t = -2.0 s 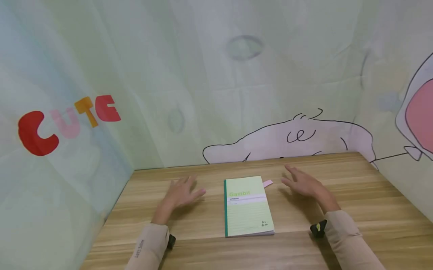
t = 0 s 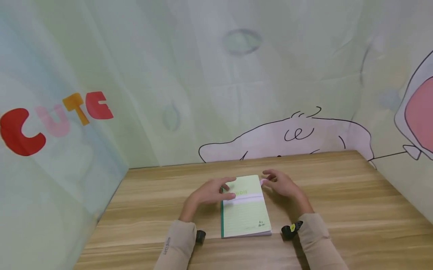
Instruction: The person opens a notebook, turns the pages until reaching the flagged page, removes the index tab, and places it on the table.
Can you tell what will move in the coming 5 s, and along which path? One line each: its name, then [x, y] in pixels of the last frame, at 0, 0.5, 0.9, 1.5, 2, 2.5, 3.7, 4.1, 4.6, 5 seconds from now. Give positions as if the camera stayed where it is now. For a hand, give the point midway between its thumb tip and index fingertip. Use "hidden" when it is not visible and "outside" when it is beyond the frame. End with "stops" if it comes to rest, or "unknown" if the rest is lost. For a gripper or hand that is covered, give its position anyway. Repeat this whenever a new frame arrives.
left hand: [228, 186] [233, 190] [234, 191] [236, 192] [237, 194] [246, 200] [243, 193] [234, 185] [220, 180] [211, 178]

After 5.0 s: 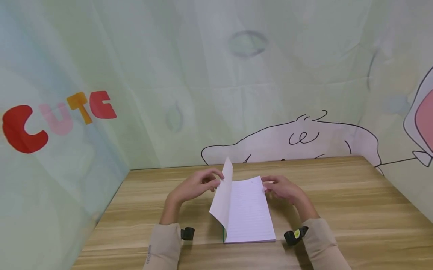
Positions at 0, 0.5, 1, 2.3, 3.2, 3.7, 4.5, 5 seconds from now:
green notebook with lined pages: [239, 209] [234, 209] [229, 209] [222, 211] stops
left hand: [214, 181] [199, 172] [190, 176] [178, 201] [199, 202] [206, 202] [209, 196] [212, 191]
right hand: [254, 181] [254, 182] [250, 187] [245, 192] [245, 183] [249, 174] [245, 173] [239, 179]

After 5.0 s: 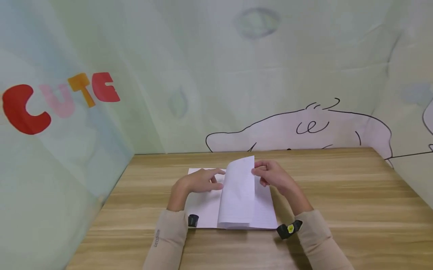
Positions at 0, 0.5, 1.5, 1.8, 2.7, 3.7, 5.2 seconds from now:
left hand: [216, 180] [224, 169] [233, 176] [231, 178] [220, 175] [208, 172] [192, 188]
right hand: [244, 169] [240, 167] [232, 173] [230, 176] [239, 174] [251, 179] [253, 181]

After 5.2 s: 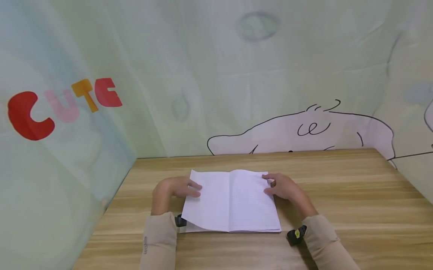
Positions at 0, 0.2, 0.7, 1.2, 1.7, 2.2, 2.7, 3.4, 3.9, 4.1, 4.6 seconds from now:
left hand: [194, 191] [192, 191] [190, 192] [177, 198] [180, 196] [193, 195] [202, 184] [216, 176] [225, 174] [229, 176] [232, 176]
right hand: [254, 183] [253, 183] [253, 182] [255, 171] [252, 174] [246, 171] [244, 172] [241, 175] [236, 174] [233, 175] [231, 181]

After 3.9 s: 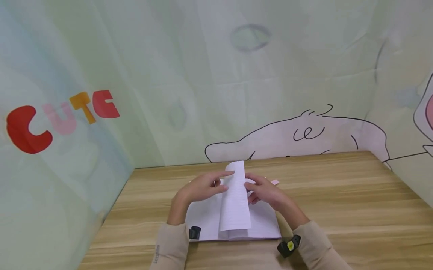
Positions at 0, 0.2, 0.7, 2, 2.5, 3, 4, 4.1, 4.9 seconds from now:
left hand: [223, 180] [227, 182] [230, 182] [220, 182] [215, 185] [211, 188] [199, 191] [197, 191] [190, 198]
right hand: [234, 180] [231, 181] [229, 188] [229, 191] [232, 190] [236, 189] [244, 188] [246, 188] [252, 189]

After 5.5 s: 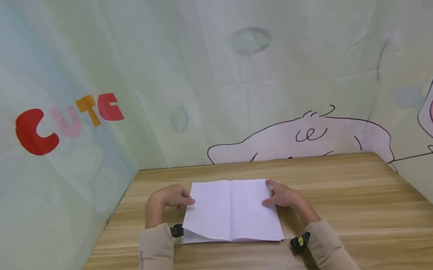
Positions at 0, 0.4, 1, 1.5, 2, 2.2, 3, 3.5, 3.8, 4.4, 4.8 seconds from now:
left hand: [184, 204] [184, 205] [186, 203] [184, 204] [180, 202] [184, 202] [188, 201] [191, 199] [193, 198] stops
right hand: [255, 191] [254, 192] [251, 196] [252, 191] [253, 186] [255, 184] [254, 184] [250, 178] [249, 179] [248, 182] [246, 184]

